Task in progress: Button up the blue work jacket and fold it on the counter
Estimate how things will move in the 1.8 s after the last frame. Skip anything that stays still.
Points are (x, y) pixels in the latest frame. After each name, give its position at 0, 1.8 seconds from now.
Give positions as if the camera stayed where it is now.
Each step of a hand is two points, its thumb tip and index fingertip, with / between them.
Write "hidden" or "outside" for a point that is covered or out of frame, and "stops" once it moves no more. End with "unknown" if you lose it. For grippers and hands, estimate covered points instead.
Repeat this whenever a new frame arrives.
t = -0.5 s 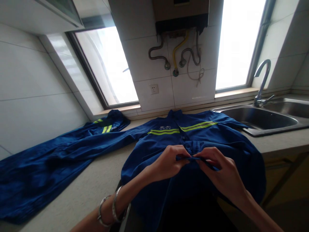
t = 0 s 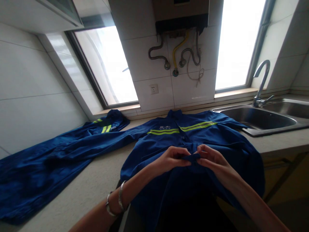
blue work jacket with yellow stripes: (189, 159) (178, 146)
left hand: (192, 165)/(193, 163) (162, 128)/(162, 124)
right hand: (197, 160)/(198, 154) (173, 124)/(177, 120)

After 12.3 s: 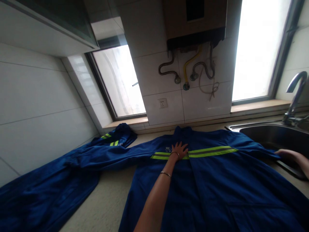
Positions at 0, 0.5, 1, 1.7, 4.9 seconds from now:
left hand: (188, 149)/(187, 144) (182, 145)/(182, 144) (174, 143)/(178, 149) (175, 147)/(177, 150) (156, 156)/(154, 148)

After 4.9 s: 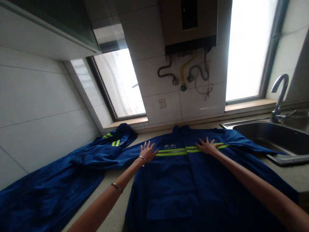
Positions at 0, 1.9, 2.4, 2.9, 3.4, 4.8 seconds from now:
left hand: (157, 151)/(155, 144) (148, 153)/(147, 157) (148, 155)/(147, 156) (148, 155)/(147, 158) (165, 161)/(165, 154) (164, 152)/(163, 149)

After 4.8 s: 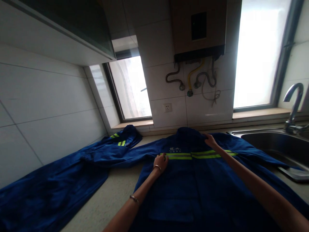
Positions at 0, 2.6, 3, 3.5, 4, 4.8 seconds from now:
blue work jacket with yellow stripes: (195, 180) (200, 185) stops
left hand: (168, 157)/(167, 153) (186, 147)/(189, 144) (182, 145)/(182, 144) (177, 146)/(176, 146) (179, 137)/(179, 135) (179, 137)/(181, 137)
right hand: (206, 141)/(201, 135) (217, 145)/(214, 143) (208, 150)/(209, 146) (215, 138)/(214, 138) (179, 146)/(184, 149) (206, 143)/(207, 135)

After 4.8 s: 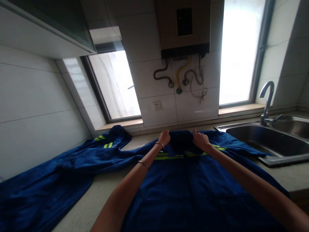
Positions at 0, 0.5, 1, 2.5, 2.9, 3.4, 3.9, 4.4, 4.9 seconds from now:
blue work jacket with yellow stripes: (188, 180) (188, 177) (188, 177) (186, 176) (187, 176) (188, 175) (187, 175) stops
left hand: (169, 135)/(171, 135) (170, 132)/(170, 133) (175, 142)/(172, 139) (170, 143)/(171, 139) (180, 143)/(178, 137) (183, 149)/(187, 145) (184, 146)/(185, 146) (184, 147)/(185, 146) (175, 135)/(176, 132)
right hand: (194, 139)/(195, 131) (190, 125)/(190, 128) (183, 138)/(185, 135) (184, 138)/(181, 136) (193, 141)/(189, 141) (194, 140)/(188, 136) (189, 134)/(190, 134) (188, 131)/(187, 126) (187, 127)/(185, 126)

